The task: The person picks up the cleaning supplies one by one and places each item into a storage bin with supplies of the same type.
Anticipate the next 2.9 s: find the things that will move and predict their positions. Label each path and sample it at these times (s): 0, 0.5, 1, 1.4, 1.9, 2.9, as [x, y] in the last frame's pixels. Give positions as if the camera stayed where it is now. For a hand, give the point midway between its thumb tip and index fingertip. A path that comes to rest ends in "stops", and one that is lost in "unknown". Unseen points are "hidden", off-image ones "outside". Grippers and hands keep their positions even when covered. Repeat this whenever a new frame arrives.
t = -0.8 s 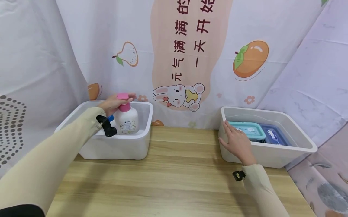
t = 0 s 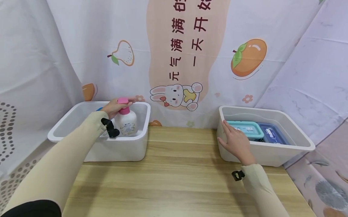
white pump bottle with pink top: [126, 120] [128, 121] [130, 123] [131, 126] stops
left hand: [130, 101] [132, 103] [134, 107] [137, 111] [137, 114] [131, 106]

